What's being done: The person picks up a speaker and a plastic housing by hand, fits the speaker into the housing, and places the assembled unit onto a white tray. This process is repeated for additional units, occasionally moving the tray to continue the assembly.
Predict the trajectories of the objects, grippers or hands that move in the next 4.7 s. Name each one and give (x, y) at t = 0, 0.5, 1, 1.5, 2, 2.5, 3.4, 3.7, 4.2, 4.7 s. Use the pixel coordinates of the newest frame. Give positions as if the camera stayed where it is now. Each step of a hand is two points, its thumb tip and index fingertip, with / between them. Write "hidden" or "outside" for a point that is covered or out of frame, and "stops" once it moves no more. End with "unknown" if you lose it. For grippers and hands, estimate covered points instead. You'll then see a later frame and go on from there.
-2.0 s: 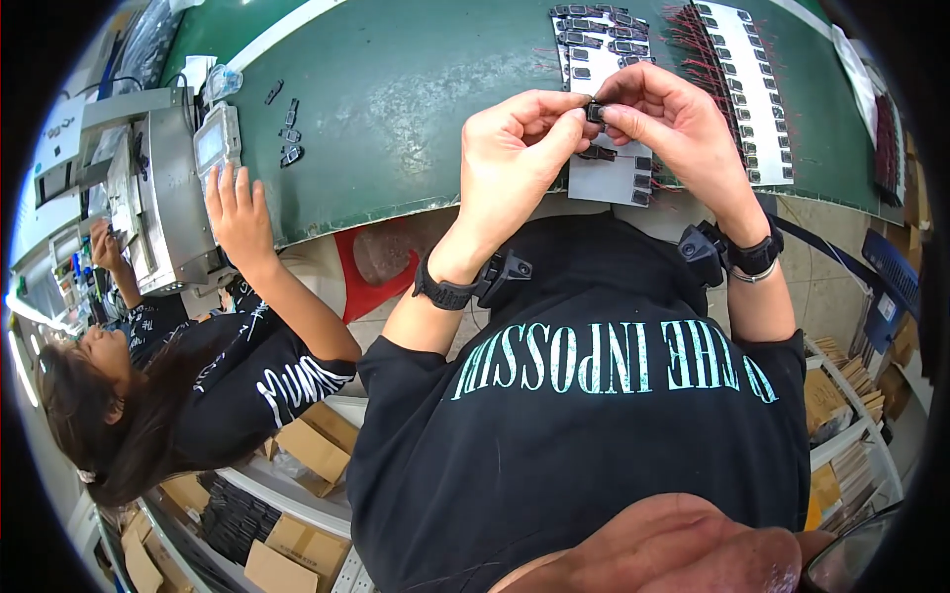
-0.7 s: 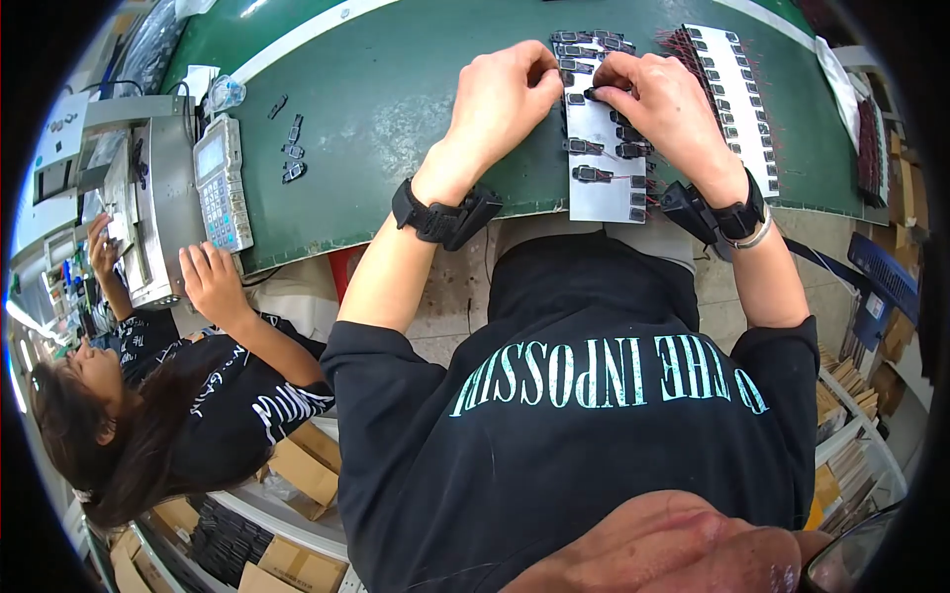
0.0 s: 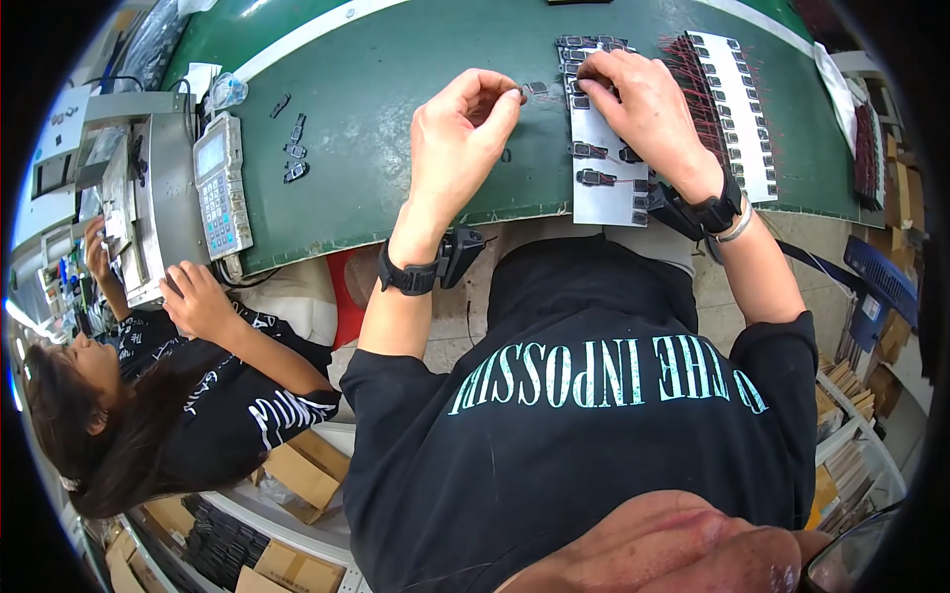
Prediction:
small black wired speaker: (582, 86) (627, 108) (678, 138) (687, 156) (608, 135) (612, 139) (604, 156) (606, 161) (603, 174) (531, 97)
black plastic housing: hidden hidden hidden (400, 91) (581, 123) (595, 144) (600, 156) (601, 161) (600, 174) (536, 97)
left hand: (511, 98)/(511, 93) (467, 119)/(457, 104) (412, 117)/(353, 85) (399, 100)/(391, 98) (555, 140)/(570, 117) (587, 165)/(584, 128) (603, 174)/(594, 150) (604, 178)/(595, 151) (594, 177)/(591, 165) (513, 99)/(515, 91)
right hand: (590, 83)/(588, 71) (613, 142)/(604, 130) (683, 136)/(667, 126) (696, 154)/(684, 143) (629, 131)/(613, 124) (623, 143)/(616, 128) (618, 157)/(608, 143) (621, 164)/(611, 142) (614, 180)/(613, 157) (607, 119)/(604, 100)

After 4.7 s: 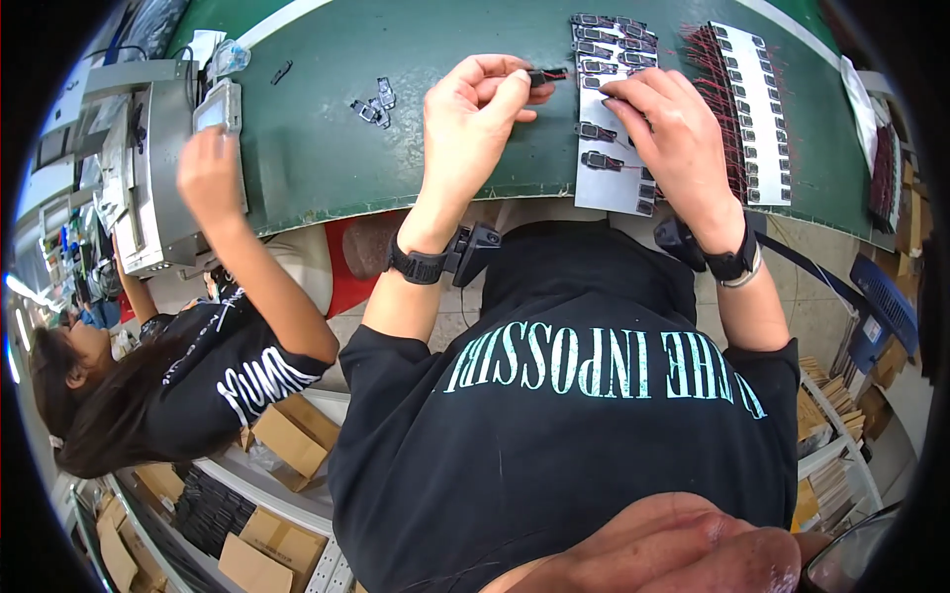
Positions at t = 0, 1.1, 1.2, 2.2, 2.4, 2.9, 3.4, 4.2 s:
small black wired speaker: (540, 76) (535, 46) (537, 48) (602, 79) (597, 78) (580, 78) stops
black plastic housing: (545, 76) (538, 46) (542, 48) (606, 81) (591, 75) (583, 78) stops
small black wired speaker: (591, 83) (595, 82) (601, 87) (696, 136) (674, 136) (702, 161) (664, 164) (593, 99)
black plastic housing: hidden hidden hidden hidden hidden (393, 85) (442, 99) (584, 100)
left hand: (522, 76)/(524, 68) (509, 53)/(511, 44) (512, 55)/(514, 46) (593, 94)/(574, 83) (591, 89)/(569, 78) (401, 97)/(387, 97) (431, 117)/(420, 99) (571, 112)/(570, 89)
right hand: (618, 104)/(617, 85) (610, 98)/(605, 74) (614, 98)/(609, 75) (704, 139)/(700, 116) (693, 138)/(683, 117) (708, 153)/(689, 124) (680, 162)/(666, 136) (608, 108)/(599, 91)

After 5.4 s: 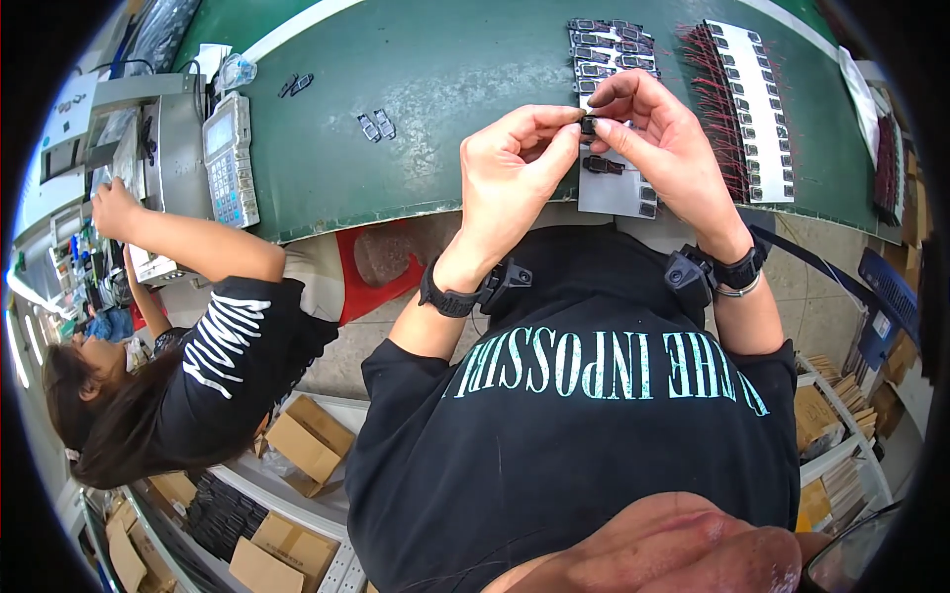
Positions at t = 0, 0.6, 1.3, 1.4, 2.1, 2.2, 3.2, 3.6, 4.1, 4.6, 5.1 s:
small black wired speaker: (589, 126) (625, 121) hidden hidden hidden hidden hidden hidden hidden hidden hidden
black plastic housing: (586, 126) (625, 121) hidden hidden hidden hidden hidden hidden hidden hidden hidden
black plastic housing: (384, 125) (384, 125) (384, 125) (384, 125) (386, 128) (394, 125) (461, 107) (569, 103) (568, 116) (578, 115) (580, 111)
small black wired speaker: hidden hidden hidden hidden hidden hidden (642, 144) (576, 103) (575, 115) (582, 115) (583, 110)
left hand: (575, 133)/(577, 113) (566, 94)/(558, 89) (523, 89)/(513, 86) (518, 90)/(510, 90) (391, 128)/(379, 125) (398, 128)/(384, 119) (446, 120)/(439, 108) (559, 115)/(564, 93) (558, 127)/(562, 95) (566, 123)/(573, 96) (563, 110)/(575, 94)
right hand: (597, 126)/(591, 98) (634, 127)/(630, 109) (587, 128)/(585, 117) (587, 122)/(587, 110) (620, 145)/(616, 130) (646, 131)/(642, 116) (658, 148)/(653, 133) (593, 112)/(582, 95) (592, 105)/(585, 89) (596, 114)/(586, 103) (600, 115)/(590, 98)

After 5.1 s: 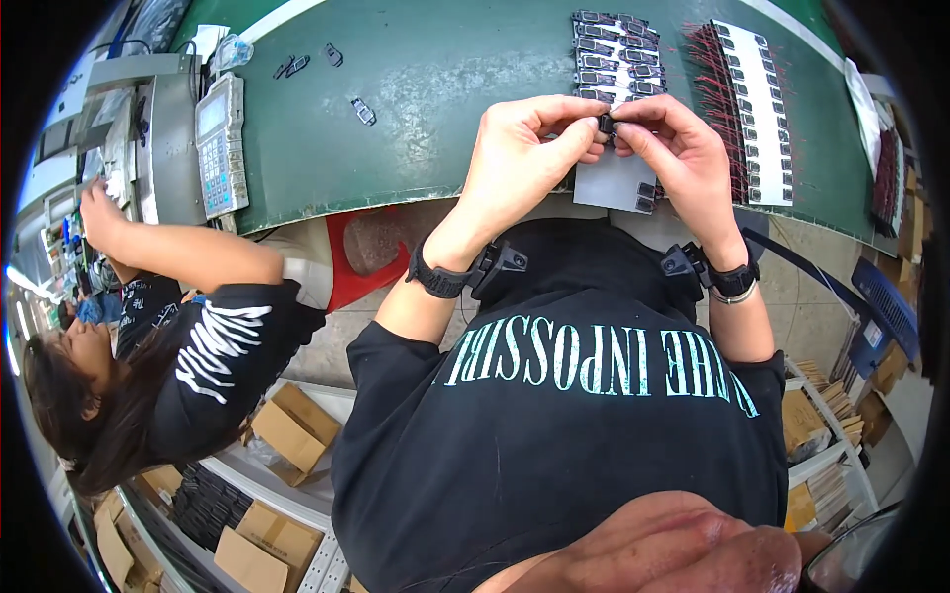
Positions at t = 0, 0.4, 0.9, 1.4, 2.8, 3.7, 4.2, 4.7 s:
black plastic housing: (604, 125) (620, 147) (616, 143) (592, 135) (616, 159) stops
small black wired speaker: (609, 125) (623, 147) (648, 162) (635, 149) (643, 196) (634, 189) (642, 193) (676, 176)
left hand: (590, 123)/(602, 107) (609, 148)/(615, 135) (594, 152)/(599, 141) (576, 144)/(582, 131) (602, 174)/(606, 145) stops
right hand: (626, 131)/(617, 113) (627, 146)/(623, 121) (665, 178)/(666, 161) (644, 161)/(643, 141) (653, 201)/(658, 188) (662, 203)/(633, 183) (649, 211)/(644, 188) (672, 185)/(675, 172)

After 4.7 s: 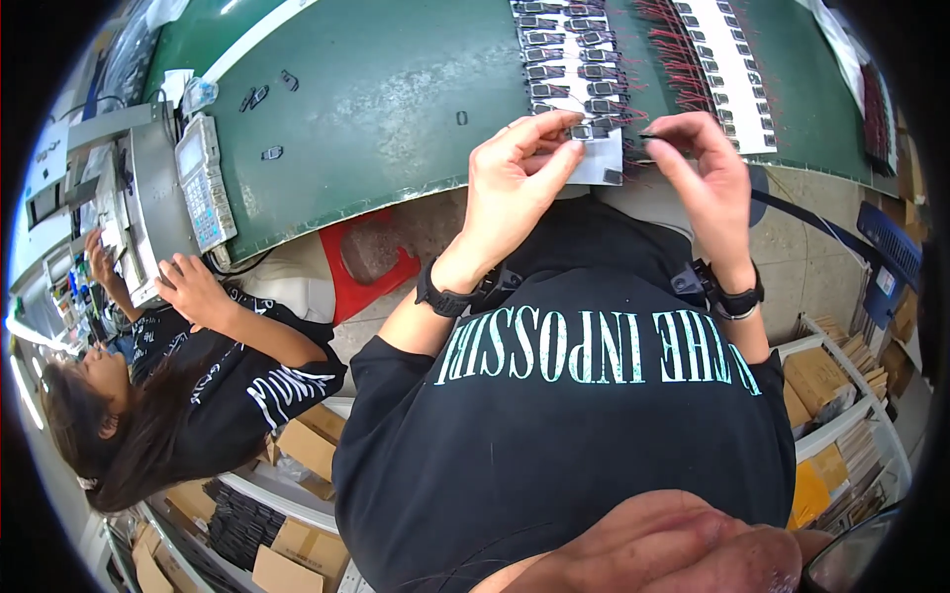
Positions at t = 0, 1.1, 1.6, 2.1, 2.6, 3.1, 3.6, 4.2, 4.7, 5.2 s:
black plastic housing: (588, 132) (591, 130) (606, 143) (626, 143) stops
small black wired speaker: (649, 136) (595, 130) (604, 143) (621, 144) stops
black plastic housing: hidden hidden hidden hidden hidden hidden (446, 106) (450, 117) (538, 108) (601, 142)
left hand: (569, 145)/(567, 114) (586, 146)/(580, 100) (553, 136)/(549, 118) (397, 85)/(346, 56) (405, 81)/(354, 40) (435, 91)/(421, 66) (442, 125)/(440, 117) (440, 131)/(435, 121) (531, 138)/(537, 99) (578, 158)/(596, 129)
right hand: (648, 146)/(648, 132) (602, 140)/(592, 116) (624, 151)/(620, 133) (653, 184)/(644, 166) (644, 176)/(644, 161) (640, 181)/(640, 166) stops

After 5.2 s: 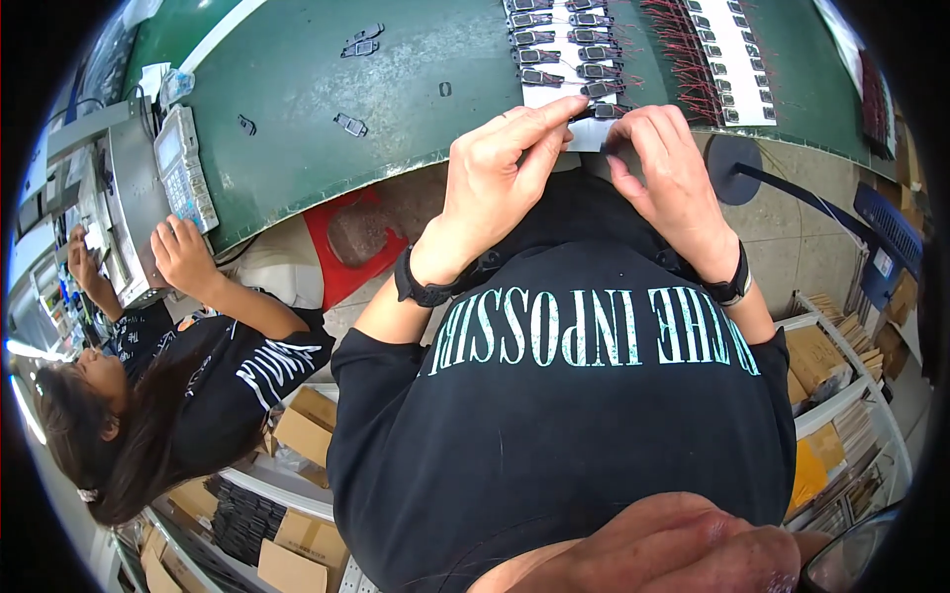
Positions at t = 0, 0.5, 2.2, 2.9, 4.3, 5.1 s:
black plastic housing: (579, 113) (552, 87) (578, 106) (584, 106) (610, 143) hidden
small black wired speaker: (610, 145) (605, 150) (581, 105) (586, 104) (617, 145) hidden
left hand: (554, 130)/(573, 99) (552, 117)/(555, 76) (575, 118)/(577, 100) (566, 107)/(579, 99) (588, 160)/(590, 151) (371, 129)/(349, 131)
right hand: (625, 157)/(617, 138) (629, 153)/(626, 132) (606, 114)/(594, 95) (605, 118)/(600, 97) (630, 155)/(629, 141) (713, 132)/(715, 117)

